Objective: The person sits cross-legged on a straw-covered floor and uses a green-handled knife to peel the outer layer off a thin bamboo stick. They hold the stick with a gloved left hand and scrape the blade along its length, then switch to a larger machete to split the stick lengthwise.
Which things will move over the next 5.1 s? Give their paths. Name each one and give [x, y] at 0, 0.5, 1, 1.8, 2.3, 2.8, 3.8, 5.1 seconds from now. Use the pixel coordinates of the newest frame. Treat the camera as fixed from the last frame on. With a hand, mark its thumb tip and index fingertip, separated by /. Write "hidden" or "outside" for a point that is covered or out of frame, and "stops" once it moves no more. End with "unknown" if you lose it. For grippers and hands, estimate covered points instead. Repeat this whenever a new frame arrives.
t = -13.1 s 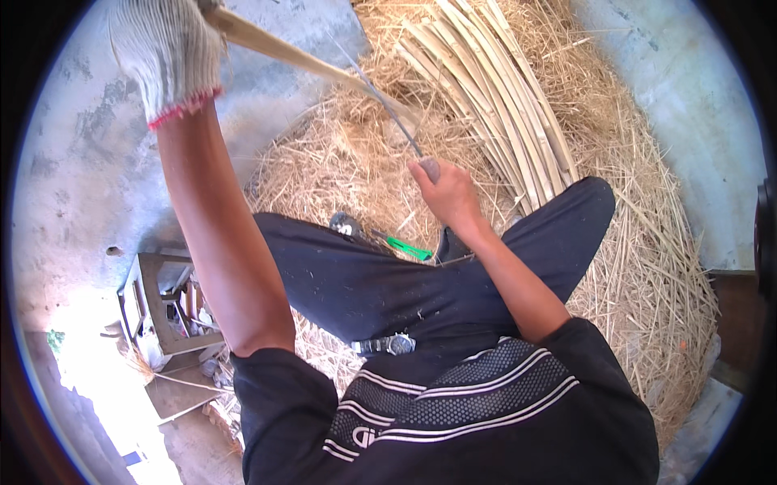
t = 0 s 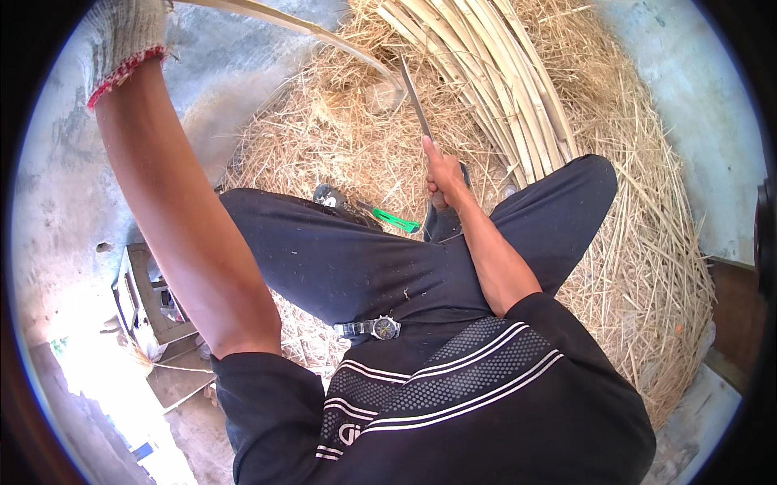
long bamboo strip: hidden hidden [257, 52] [253, 98] [259, 129] [260, 126] [275, 121] [267, 96]
machete: [422, 121] [419, 133] [402, 121] [361, 112] [355, 108] [341, 98] [373, 106] [376, 112]
right hand: [426, 139]/[430, 169] [416, 143]/[421, 175] [396, 138]/[401, 171] [357, 130]/[374, 163] [368, 128]/[387, 162] [361, 125]/[384, 156] [381, 124]/[394, 156] [377, 120]/[381, 153]

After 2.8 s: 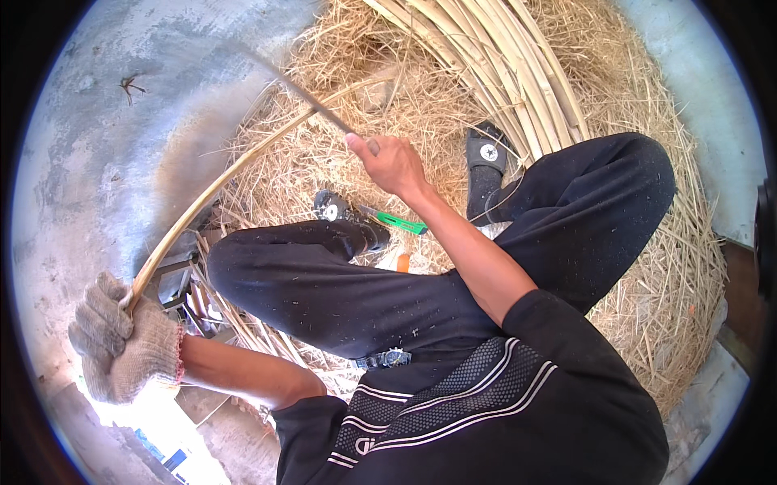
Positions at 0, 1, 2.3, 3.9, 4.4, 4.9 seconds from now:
long bamboo strip: [233, 171] [249, 159] [231, 138] [209, 123] [208, 109] [207, 91]
machete: [322, 109] [360, 110] [365, 114] [355, 91] [387, 96] [398, 102]
left hand: [99, 351]/[109, 357] [107, 372]/[115, 366] [60, 288]/[71, 305] unknown
right hand: [349, 138]/[379, 166] [371, 129]/[390, 162] [367, 124]/[376, 158] [367, 112]/[388, 142] [396, 113]/[397, 142] [406, 113]/[411, 144]

